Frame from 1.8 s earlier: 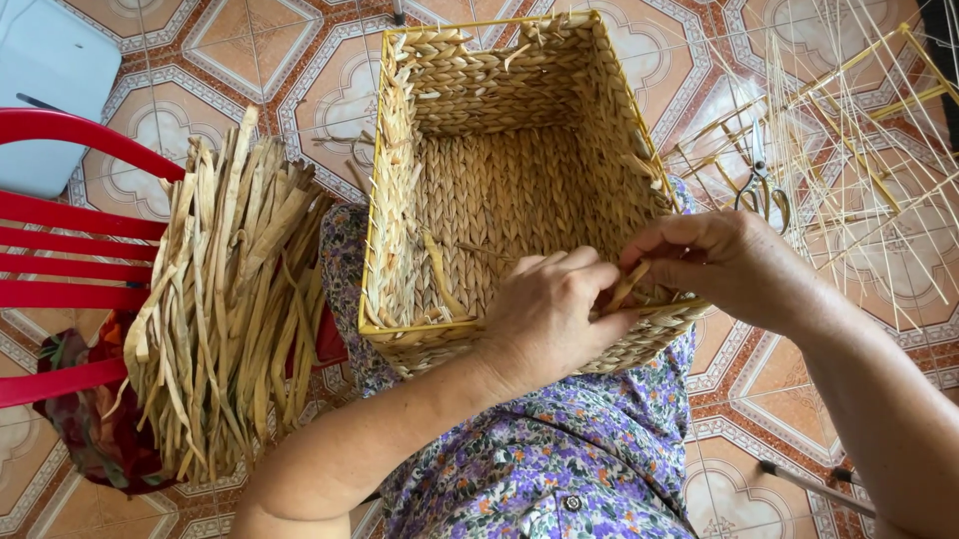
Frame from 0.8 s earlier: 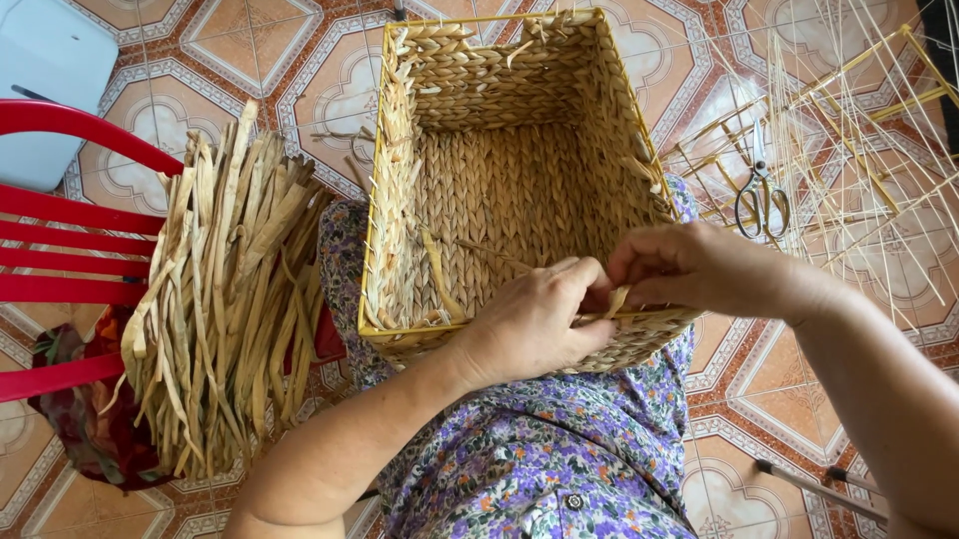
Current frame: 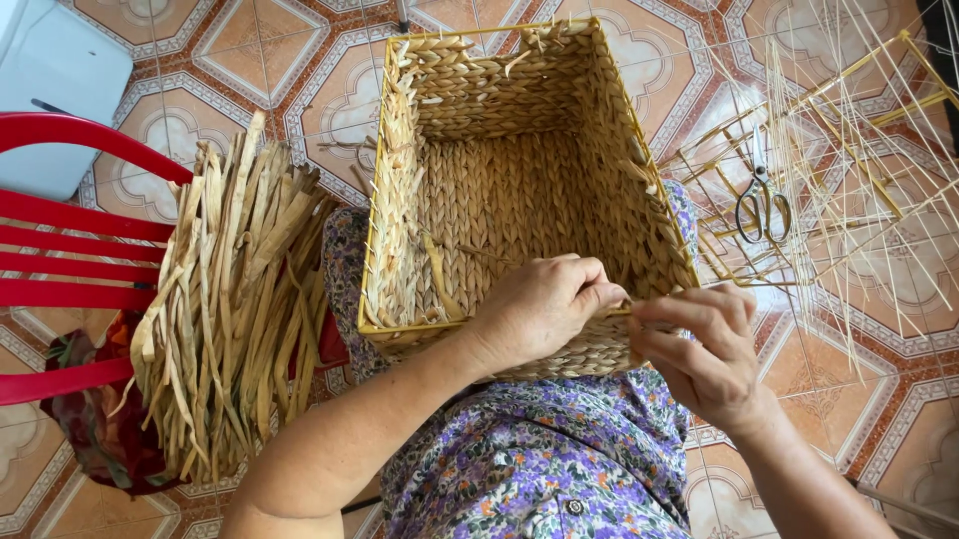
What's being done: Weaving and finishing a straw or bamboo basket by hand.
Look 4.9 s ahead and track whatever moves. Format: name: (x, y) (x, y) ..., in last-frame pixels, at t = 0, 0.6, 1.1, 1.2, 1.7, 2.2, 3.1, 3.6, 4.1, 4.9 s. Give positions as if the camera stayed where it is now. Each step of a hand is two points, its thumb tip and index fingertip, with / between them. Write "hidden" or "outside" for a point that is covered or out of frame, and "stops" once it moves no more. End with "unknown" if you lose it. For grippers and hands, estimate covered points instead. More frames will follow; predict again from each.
left hand: (623, 294)/(597, 298) (620, 323)/(624, 304) (619, 298)/(609, 304) (621, 296)/(612, 297) (619, 332)/(596, 297) (618, 331)/(596, 300) (628, 294)/(608, 300) (629, 291)/(608, 298) (617, 321)/(614, 308) (626, 300)/(607, 307)
right hand: (632, 342)/(634, 332) (618, 380)/(633, 377) (648, 265)/(630, 247) (640, 279)/(627, 261) (631, 286)/(624, 271) (623, 300)/(619, 291) (631, 328)/(635, 316) (628, 326)/(641, 314) (688, 333)/(693, 322) (630, 265)/(628, 250)

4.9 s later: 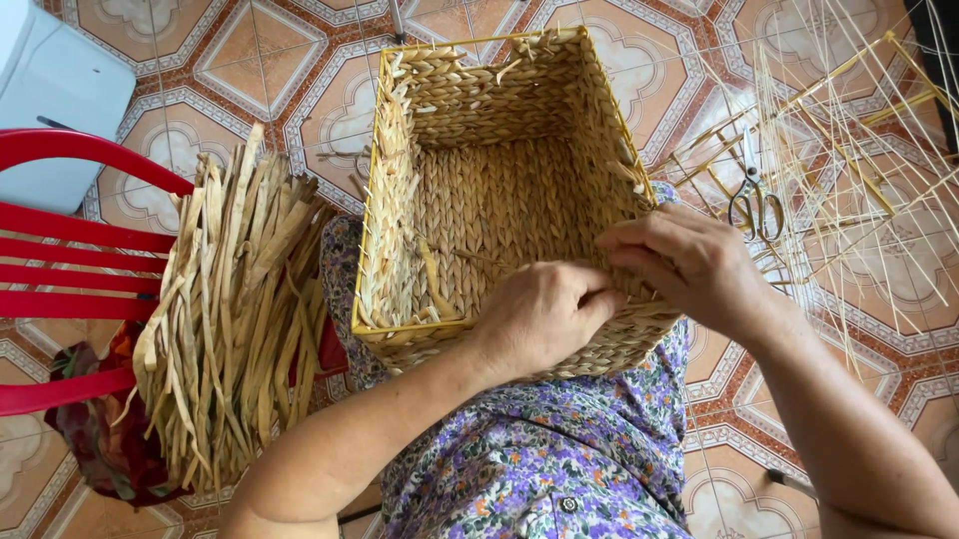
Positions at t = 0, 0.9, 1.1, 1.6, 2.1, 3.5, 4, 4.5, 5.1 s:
left hand: (619, 300)/(600, 308) (639, 332)/(609, 304) (634, 333)/(605, 291) (631, 329)/(603, 295) (625, 305)/(618, 304) (633, 313)/(625, 306) (597, 326)/(584, 314) (264, 263)/(265, 259) (227, 263)/(222, 269)
right hand: (621, 266)/(619, 251) (635, 295)/(627, 278) (634, 293)/(627, 278) (633, 299)/(637, 297) (665, 327)/(660, 304) (658, 309)/(669, 284) (663, 305)/(666, 302) (683, 289)/(688, 303) (682, 287)/(682, 303)

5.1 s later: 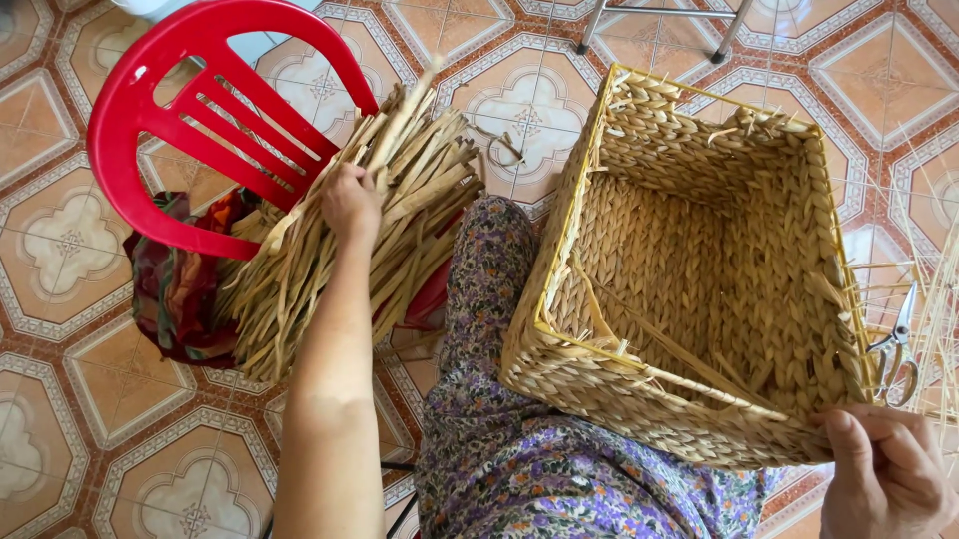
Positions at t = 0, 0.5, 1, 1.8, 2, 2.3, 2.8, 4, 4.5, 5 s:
rectangular woven straw basket: (692, 265) (693, 263) (694, 269) (698, 269) (696, 266) (693, 265) (694, 265) (746, 306) stops
wide dried straw strip: hidden hidden hidden hidden hidden hidden (379, 160) (759, 322) (797, 406) (769, 403)
long dried straw strip: hidden hidden (352, 185) (302, 178) (285, 176) (303, 224) hidden hidden hidden hidden
left hand: (371, 177)/(363, 180) (332, 170)/(332, 166) (387, 188)/(381, 184) outside/(286, 21) (331, 95)/(328, 97) (428, 204)/(429, 192) (381, 165)/(378, 172) (761, 313)/(777, 341) (801, 435)/(808, 405) (812, 446)/(797, 427)
right hand: (840, 415)/(828, 429) (846, 422)/(833, 435) (844, 421)/(835, 425) (848, 413)/(843, 414) (847, 408)/(842, 413) (844, 410)/(841, 416) (852, 419)/(843, 426) (915, 433)/(929, 427) (891, 450)/(897, 427) (801, 418)/(825, 410)

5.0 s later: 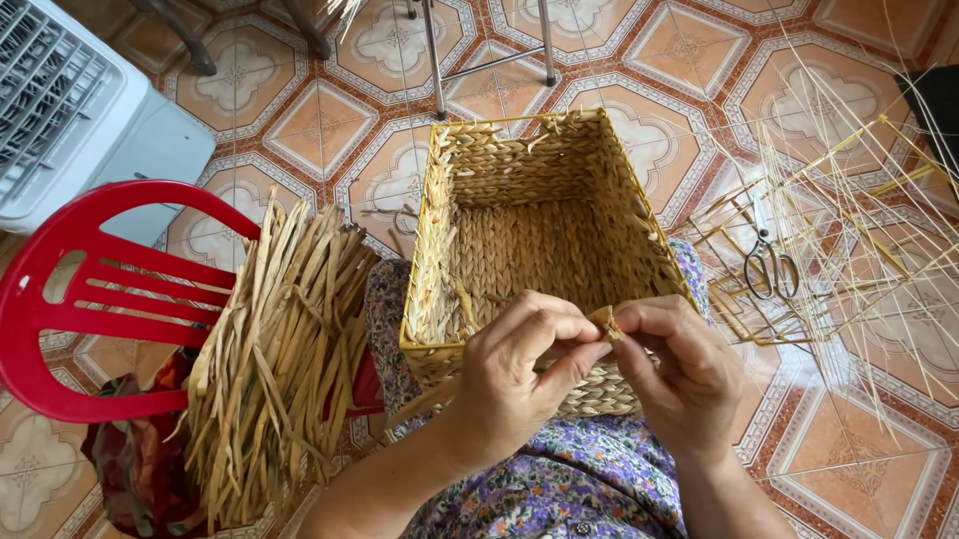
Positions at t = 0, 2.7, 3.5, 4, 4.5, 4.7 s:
wide dried straw strip: (577, 332) (877, 405) (665, 353) (671, 273) (662, 335) (658, 346)
left hand: (607, 351)/(587, 341) (666, 354)/(700, 254) (607, 291)/(604, 264) (704, 282)/(695, 298) (652, 336)/(661, 341) (651, 351)/(657, 349)
right hand: (617, 334)/(624, 320) outside/(952, 401) (777, 260)/(762, 255) (773, 210)/(753, 209) (704, 301)/(708, 284) (711, 300)/(702, 283)

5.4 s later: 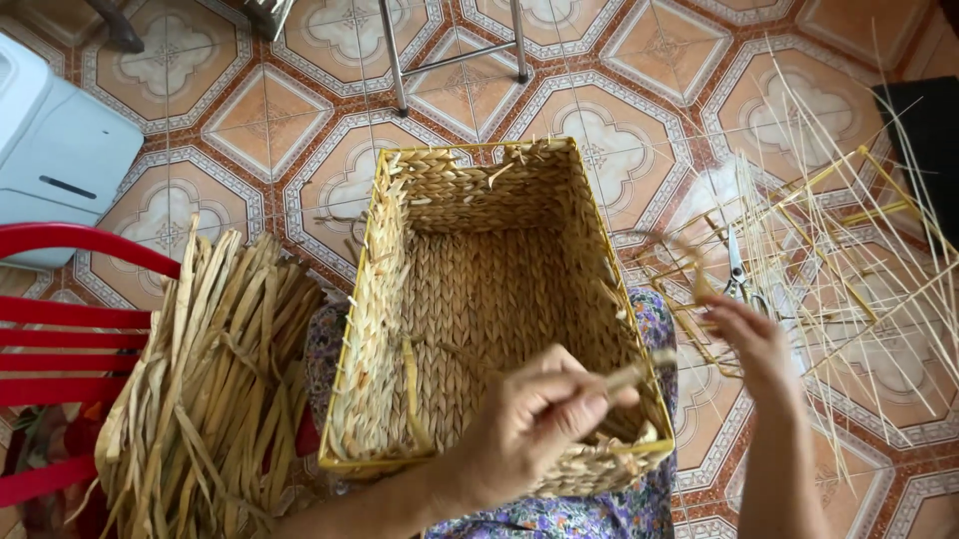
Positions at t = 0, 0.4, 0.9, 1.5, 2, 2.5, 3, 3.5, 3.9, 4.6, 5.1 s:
metal scissors: (739, 280) (739, 280) (739, 280) (739, 280) (741, 283) (733, 276) (748, 312) (708, 334) (638, 244) (608, 305) (565, 335)
wide dried straw strip: (607, 386) (473, 445) (449, 454) (577, 463) (564, 459) (556, 459) (531, 442) (554, 410) (546, 401) (533, 403) (536, 421)
thin split straw strip: (686, 262) (575, 152) (421, 329) stops
left hand: (595, 406)/(617, 408) (468, 468)/(507, 448) (458, 433)/(479, 415) (564, 504)/(569, 463) (571, 458)/(576, 450) (557, 441)/(559, 432) (530, 406)/(534, 406) (562, 367)/(558, 362) (555, 325)/(551, 322) (506, 296)/(507, 296) (498, 304)/(504, 297)
right hand: (715, 314)/(706, 303) (525, 359)/(511, 342) (544, 362)/(541, 344) (712, 408)/(694, 399) (755, 309)/(763, 300) (736, 316)/(750, 307) (753, 364)/(763, 326) (613, 382)/(652, 316) (573, 293)/(593, 245) (569, 353)/(605, 283) (529, 403)/(570, 316)

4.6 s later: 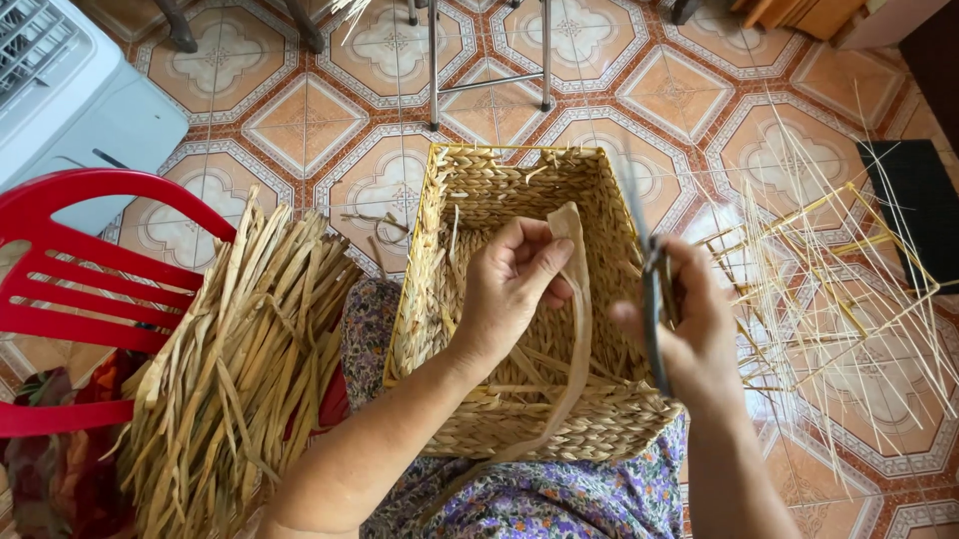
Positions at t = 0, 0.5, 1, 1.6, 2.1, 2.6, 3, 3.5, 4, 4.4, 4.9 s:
metal scissors: (650, 266) (608, 292) (610, 294) (678, 241) (666, 247) (665, 244) (657, 244) (658, 236) (785, 267) (755, 280) (745, 264)
wide dried straw strip: (580, 344) (584, 358) (586, 353) (470, 305) (470, 305) (473, 305) (471, 307) (473, 307) (471, 290) (486, 306) (522, 336)
left hand: (564, 248)/(563, 250) (558, 252)/(561, 249) (567, 254)/(572, 252) (563, 243)/(564, 236) (560, 252)/(544, 236) (553, 260)/(540, 232) (550, 256)/(537, 232) (562, 246)/(546, 218) (520, 232)/(535, 241) (543, 257)/(554, 242) (568, 276)/(575, 281)
right hand: (614, 304)/(648, 248) (575, 347)/(615, 274) (583, 345)/(622, 282) (690, 321)/(682, 230) (689, 329)/(662, 240) (694, 337)/(659, 242) (693, 335)/(657, 246) (684, 314)/(665, 242) (759, 287)/(771, 285) (731, 306)/(755, 296) (750, 268)/(757, 257)

